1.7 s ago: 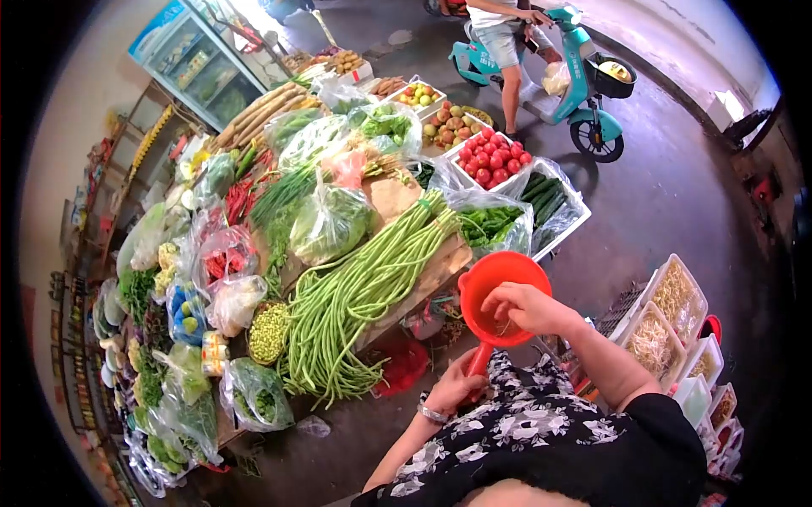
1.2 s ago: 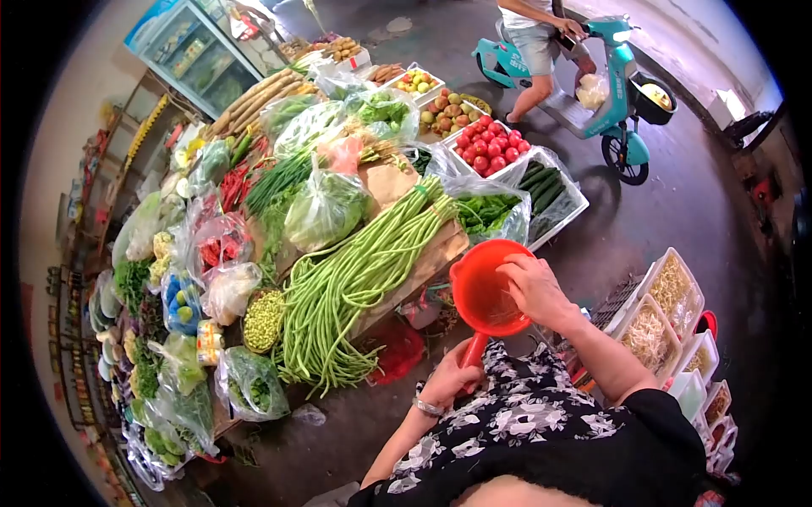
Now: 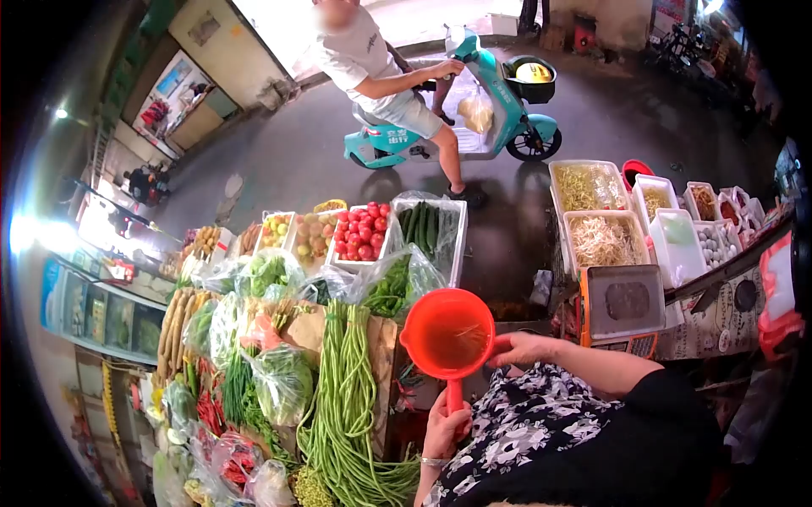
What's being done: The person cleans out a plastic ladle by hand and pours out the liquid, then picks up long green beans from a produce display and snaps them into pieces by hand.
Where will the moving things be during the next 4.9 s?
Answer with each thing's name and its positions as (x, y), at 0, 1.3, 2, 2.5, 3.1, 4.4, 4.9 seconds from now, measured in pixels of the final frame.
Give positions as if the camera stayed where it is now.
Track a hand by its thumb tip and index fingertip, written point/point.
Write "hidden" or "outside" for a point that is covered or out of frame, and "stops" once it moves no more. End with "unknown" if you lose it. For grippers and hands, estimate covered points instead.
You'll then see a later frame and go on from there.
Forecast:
red plastic ladle: (449, 336) (618, 390) outside outside outside outside outside
left hand: (470, 410)/(461, 389) (542, 430)/(541, 425) (495, 444)/(499, 435) (500, 457)/(505, 450) (611, 476)/(618, 465) (622, 481)/(629, 472) (610, 485)/(616, 476)
right hand: (492, 364)/(484, 352) (577, 408)/(565, 412) (567, 501)/(558, 501) outside outside outside outside

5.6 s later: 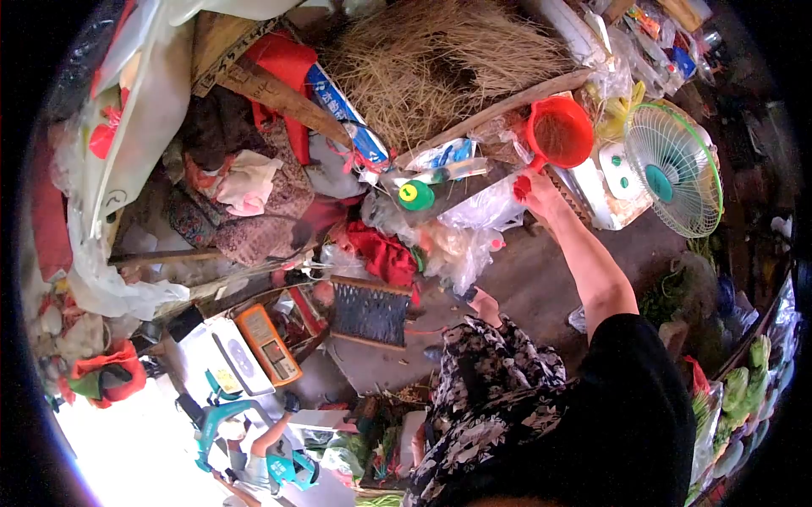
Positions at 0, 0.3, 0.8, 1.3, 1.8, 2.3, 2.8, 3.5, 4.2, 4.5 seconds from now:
red plastic ladle: (558, 134) (554, 129) (551, 131) (534, 157) (534, 157) (534, 157) hidden hidden hidden hidden
left hand: (436, 425)/(432, 418) (429, 423)/(425, 416) (433, 423)/(429, 416) (434, 426)/(430, 416) (447, 434)/(438, 430) (443, 453)/(441, 448) (459, 461)/(461, 457) (519, 401)/(519, 394) outside outside
right hand: (523, 167)/(521, 170) (522, 168)/(523, 171) (542, 171)/(529, 174) (546, 199)/(533, 205) (467, 307)/(467, 300) (406, 342)/(405, 335) (358, 370)/(359, 367) (352, 380)/(353, 375) (368, 409)/(369, 405) (357, 412)/(358, 408)

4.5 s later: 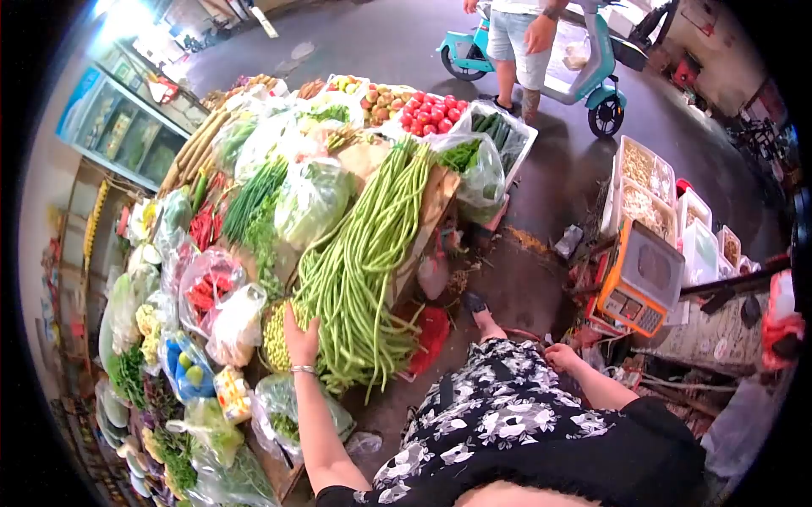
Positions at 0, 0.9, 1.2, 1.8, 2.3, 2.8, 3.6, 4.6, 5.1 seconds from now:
empty clear plastic bag: hidden hidden hidden hidden hidden hidden hidden (501, 291) (535, 119)
left hand: (317, 319)/(288, 303) (352, 293)/(333, 287) (315, 281)/(300, 276) (331, 283)/(330, 273) (369, 275)/(334, 265) stops
right hand: (546, 356)/(544, 352) (460, 237)/(456, 238) (470, 266)/(465, 264) (496, 279)/(493, 276) (530, 278)/(531, 276) (436, 281)/(430, 276) (445, 288)/(439, 286) (527, 282)/(522, 282) (556, 104)/(555, 102)

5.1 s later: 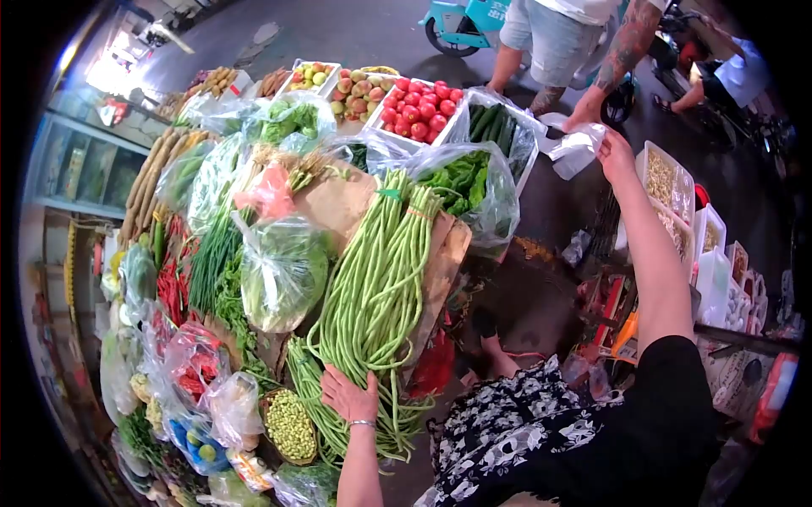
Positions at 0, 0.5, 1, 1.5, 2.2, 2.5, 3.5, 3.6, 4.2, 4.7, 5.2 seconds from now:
tied bundle of long green beans: (311, 387) (311, 387) (323, 392) (317, 418) (208, 477) outside (403, 259) (380, 250) (341, 267) stops
cabbage in a clear plastic bag: (283, 273) (283, 273) (283, 273) (283, 273) (283, 273) (283, 273) (283, 273) (283, 273) (282, 269) (289, 262) (225, 303)
left hand: (369, 374)/(325, 366) (363, 377)/(319, 370) (300, 370)/(295, 365) (277, 385)/(255, 379) unknown
right hand: (604, 131)/(601, 126) (533, 282)/(527, 276) (564, 333)/(559, 329) (576, 360)/(571, 356) (522, 367)/(513, 353) outside (381, 163)/(344, 150) (342, 155)/(316, 156) (576, 284)/(573, 288) (578, 298)/(573, 297) (574, 283)/(567, 282)

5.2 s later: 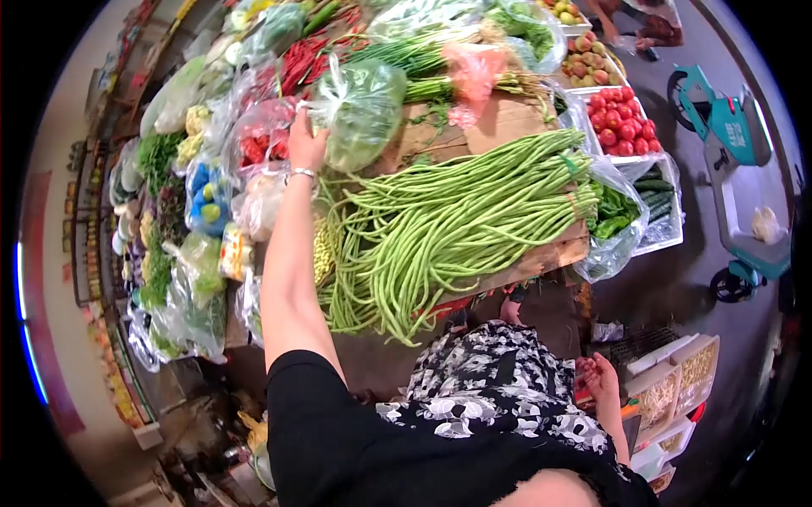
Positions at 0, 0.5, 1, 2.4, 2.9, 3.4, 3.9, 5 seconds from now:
handful of loose long green beans: hidden hidden (341, 310) (382, 320) (448, 357) (497, 387) (466, 349) (444, 380)
left hand: (321, 127)/(308, 110) (340, 257)/(332, 251) (345, 288)/(330, 279) (383, 346)/(370, 327) (406, 355)/(422, 353) (275, 279)/(283, 274) (444, 374)/(449, 365) (443, 414)/(475, 382)
right hand: (599, 359)/(595, 353) (592, 348)/(588, 342) (577, 351)/(573, 346) (425, 366)/(419, 333) (431, 361)/(422, 343) (487, 375)/(480, 366) (446, 356)/(439, 352) (425, 408)/(430, 410)

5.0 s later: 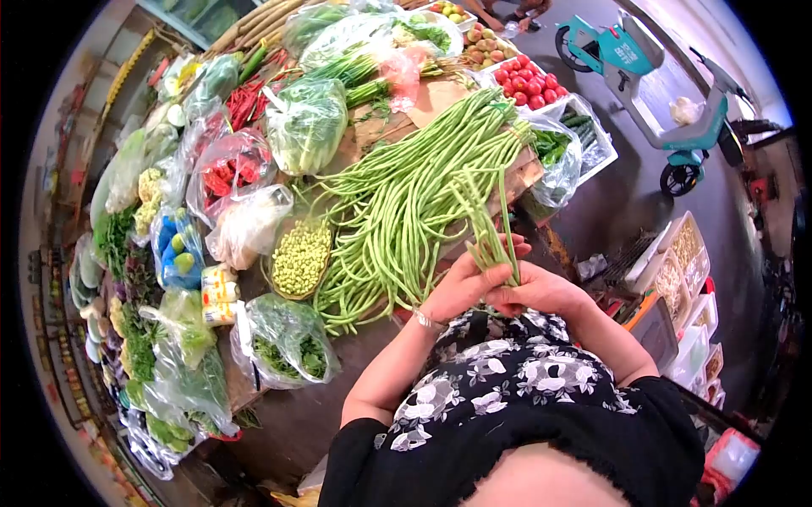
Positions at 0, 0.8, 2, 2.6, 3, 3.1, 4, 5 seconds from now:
handful of loose long green beans: (492, 247) (562, 248) (608, 217) (611, 216) (608, 216) (608, 218) (611, 207) (620, 228)
left hand: (512, 267)/(519, 241) (572, 268)/(573, 275) (607, 226)/(609, 218) (620, 232)/(621, 231) (613, 232)/(616, 239) (605, 223)/(612, 229) (611, 220)/(614, 227) (592, 216)/(597, 223)
right hand: (489, 292)/(493, 300) (600, 203)/(573, 197) (655, 181)/(644, 180) (622, 198)/(605, 199) (618, 203)/(608, 210) (622, 195)/(615, 206) (628, 173)/(619, 181) (644, 183)/(639, 192)

